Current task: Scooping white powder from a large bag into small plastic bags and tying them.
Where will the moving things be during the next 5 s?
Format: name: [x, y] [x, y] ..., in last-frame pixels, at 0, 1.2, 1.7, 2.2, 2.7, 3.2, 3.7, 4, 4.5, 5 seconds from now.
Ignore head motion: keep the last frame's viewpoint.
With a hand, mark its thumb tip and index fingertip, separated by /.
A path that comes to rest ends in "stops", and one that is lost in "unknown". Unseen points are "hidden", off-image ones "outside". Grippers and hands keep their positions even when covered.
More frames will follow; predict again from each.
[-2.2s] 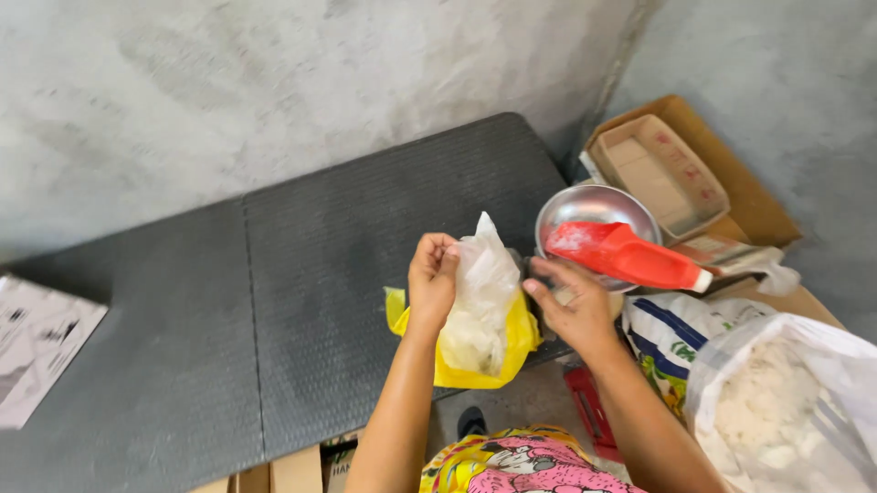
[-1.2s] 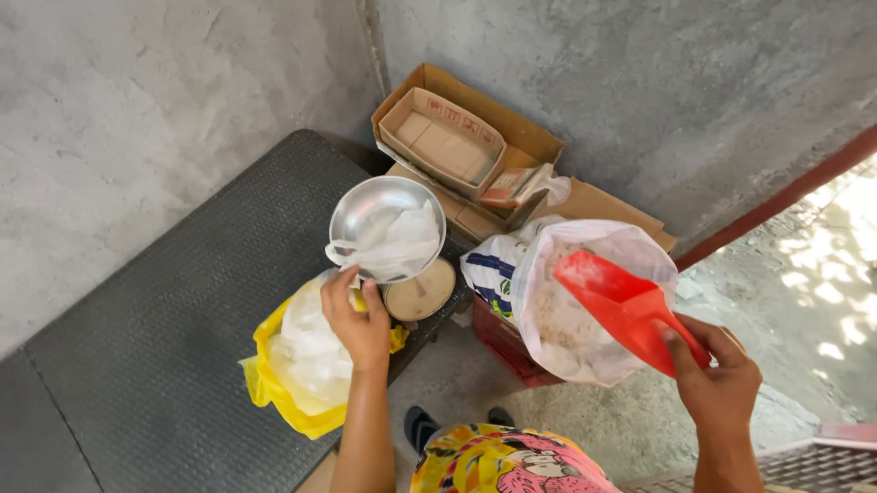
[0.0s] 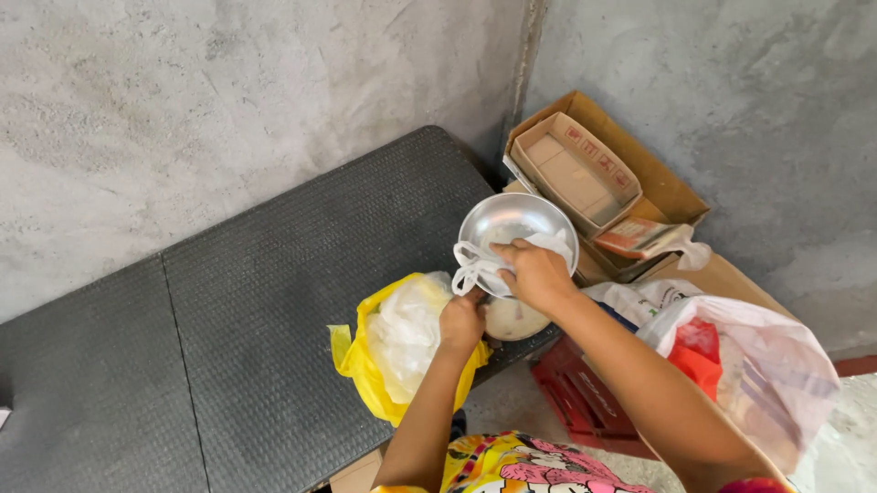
red plastic scoop: [696, 356] [696, 356] [696, 356] [696, 356] [696, 356] [696, 356] [719, 389] [790, 442] [749, 421] [722, 427]
small translucent plastic bag: [496, 263] [525, 245] [532, 231] [528, 235] [522, 253] [530, 263] stops
left hand: [484, 307]/[483, 292] [491, 215]/[495, 211] [475, 219]/[482, 211] [484, 243]/[491, 227] [479, 286]/[501, 236] [544, 283]/[533, 251] [669, 404]/[631, 390] [642, 393]/[619, 395] [650, 398]/[629, 409] [655, 399]/[636, 407]
right hand: [502, 273]/[492, 249] [558, 228]/[562, 220] [575, 217]/[567, 206] [578, 237]/[576, 220] [554, 293]/[547, 220] [638, 290]/[645, 252] [694, 412]/[724, 389] [783, 426]/[800, 411] [750, 420]/[763, 422] [717, 406]/[736, 404]

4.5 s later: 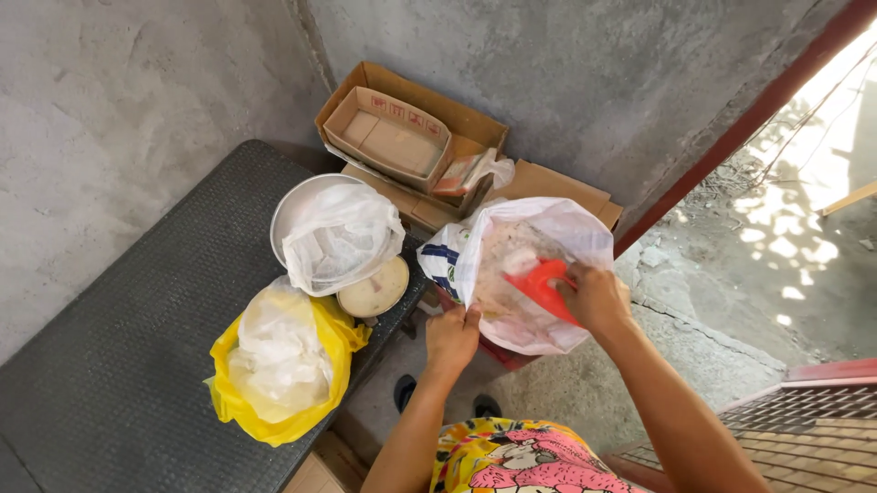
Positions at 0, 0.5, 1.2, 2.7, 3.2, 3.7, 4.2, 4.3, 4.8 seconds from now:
red plastic scoop: [543, 288] [529, 301] [564, 296] [541, 269] [536, 293] [342, 283] [272, 239] [283, 242] [306, 257]
small translucent plastic bag: [343, 237] [343, 237] [343, 237] [343, 237] [343, 237] [329, 236] [328, 238] [333, 239] [320, 241]
left hand: [478, 306]/[470, 323] [482, 305]/[474, 319] [486, 302]/[477, 321] [486, 313]/[473, 329] [391, 300]/[390, 296] [295, 276]/[279, 259] [274, 253]/[286, 246] [272, 257]/[288, 245] [263, 271]/[257, 250]
right hand: [554, 285]/[566, 281] [531, 285]/[546, 277] [564, 281]/[577, 274] [542, 277]/[557, 273] [563, 288]/[570, 283] [379, 261]/[399, 244] [318, 234]/[331, 216] [331, 226]/[339, 220] [360, 237]/[378, 216]

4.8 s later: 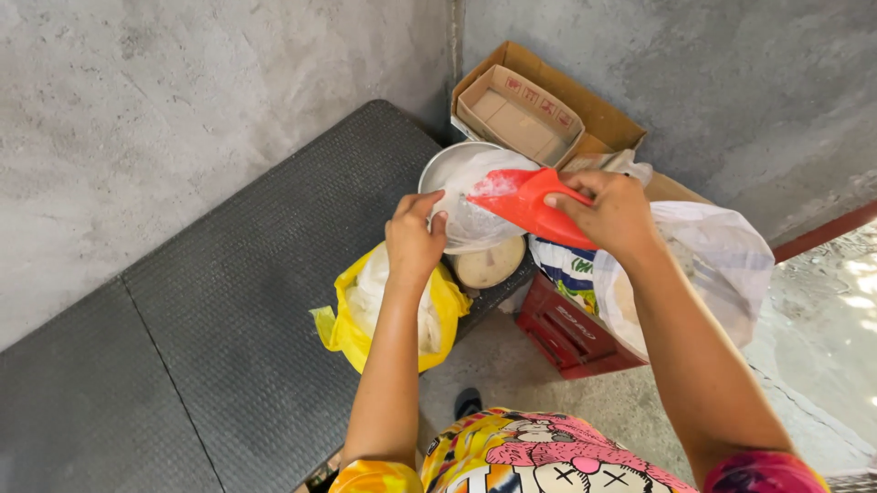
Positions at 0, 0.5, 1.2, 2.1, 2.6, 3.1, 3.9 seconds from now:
red plastic scoop: [530, 204] [705, 271] [687, 347] [655, 280] [640, 266] [691, 304] [610, 260]
left hand: [441, 214]/[441, 194] [562, 302]/[554, 288] [621, 337]/[622, 353] [603, 302]/[591, 276] [605, 306]/[594, 279] [612, 312]/[599, 288] [507, 281]/[492, 257]
right hand: [549, 203]/[567, 188] [746, 263]/[738, 269] [703, 325]/[708, 326] [664, 286]/[677, 287] [646, 274]/[658, 274] [714, 316]/[723, 308] [639, 270]/[649, 251]

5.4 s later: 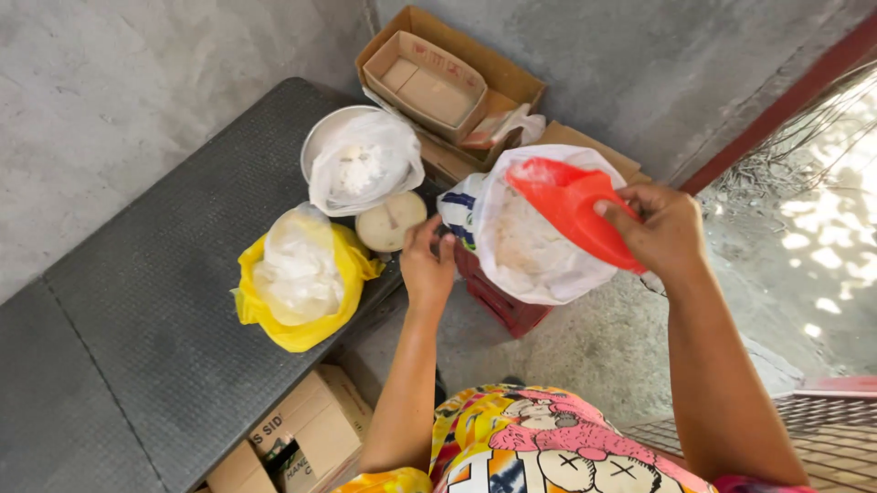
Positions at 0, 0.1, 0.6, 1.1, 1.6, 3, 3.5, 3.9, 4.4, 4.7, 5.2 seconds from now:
red plastic scoop: [575, 208] [593, 231] [546, 236] [533, 238] [524, 234] [354, 170] [357, 145] [431, 170] [579, 234] [568, 242] [538, 231]
small translucent plastic bag: [364, 164] [364, 164] [364, 164] [364, 164] [364, 164] [342, 151] [348, 163] [357, 160] stops
left hand: [449, 238]/[439, 218] [476, 256]/[465, 235] [494, 274]/[475, 244] [492, 273]/[474, 240] [496, 274]/[478, 245] [323, 186]/[321, 171] [310, 171]/[312, 146] [325, 189]/[314, 166] [481, 263]/[462, 240] [491, 266]/[474, 239] [486, 266]/[474, 238]
right hand: [599, 208]/[610, 199] [614, 229]/[623, 222] [555, 245]/[568, 239] [541, 240]/[550, 232] [536, 238]/[544, 229] [368, 166]/[374, 151] [372, 149]/[382, 142] [448, 166]/[462, 150] [599, 233]/[608, 221] [580, 247]/[591, 242] [549, 238]/[559, 234]

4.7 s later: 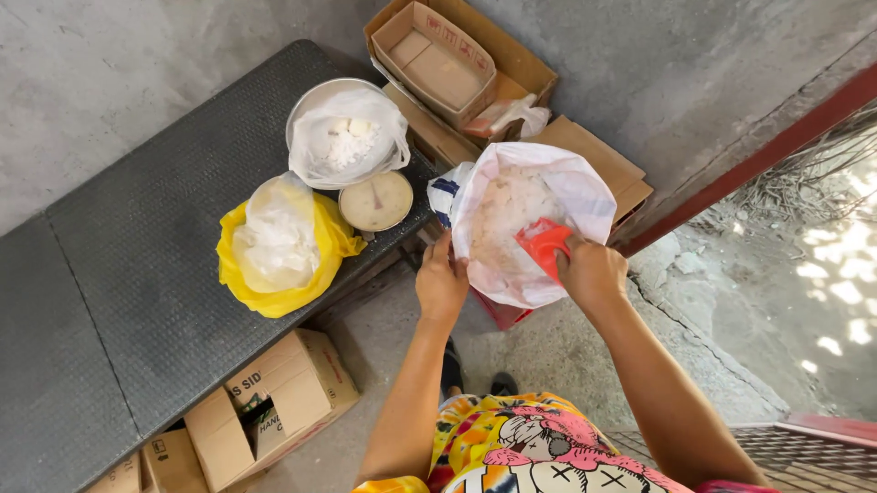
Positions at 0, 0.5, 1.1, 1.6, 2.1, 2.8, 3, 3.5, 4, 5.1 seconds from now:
red plastic scoop: [545, 246] [519, 231] [523, 240] [528, 247] [405, 177] [324, 143] [318, 130] [399, 156] [513, 216] [492, 223]
small translucent plastic bag: [349, 137] [349, 137] [349, 137] [349, 137] [349, 137] [330, 129] [323, 131] [335, 132] stops
left hand: [463, 260]/[449, 231] [457, 259]/[448, 230] [460, 261]/[452, 232] [443, 252]/[434, 227] [317, 187]/[301, 160] [285, 122]/[271, 91] [280, 117]/[266, 84] [293, 132]/[275, 105] [456, 254]/[440, 264] [457, 250]/[445, 260]
right hand: [556, 254]/[569, 250] [528, 239]/[540, 237] [539, 250]/[550, 242] [552, 258]/[564, 242] [430, 184]/[440, 167] [336, 141]/[342, 127] [325, 131]/[335, 121] [419, 158]/[433, 142] [526, 218]/[535, 212] [502, 228]/[513, 229]

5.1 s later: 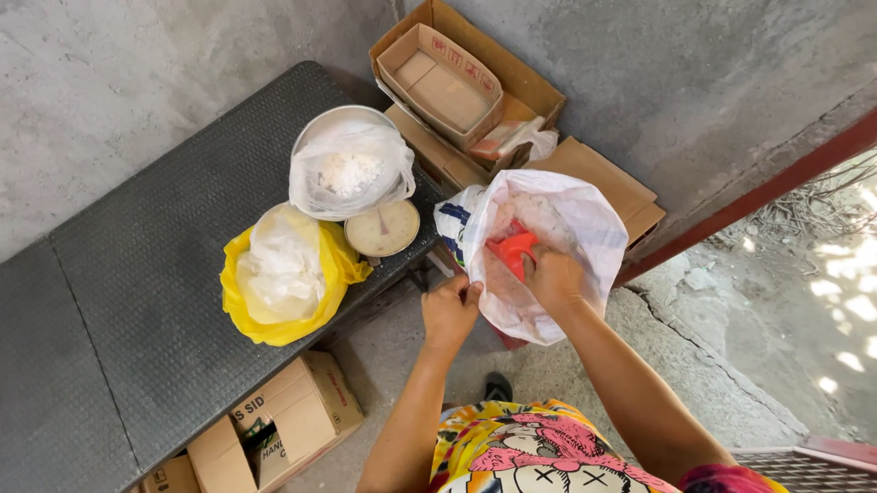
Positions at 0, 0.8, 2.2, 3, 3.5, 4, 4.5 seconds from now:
red plastic scoop: [513, 252] [477, 238] [407, 189] [552, 284] [524, 250] [541, 267] [545, 277]
left hand: [480, 284]/[467, 294] [407, 235]/[405, 235] [330, 171]/[330, 153] [492, 292]/[476, 298] [485, 298]/[472, 305] stops
right hand: [524, 258]/[535, 258] [509, 250]/[518, 232] [427, 189]/[440, 173] [566, 294]/[581, 292] [539, 260]/[552, 260] [552, 267]/[564, 262] [555, 282]/[566, 280]

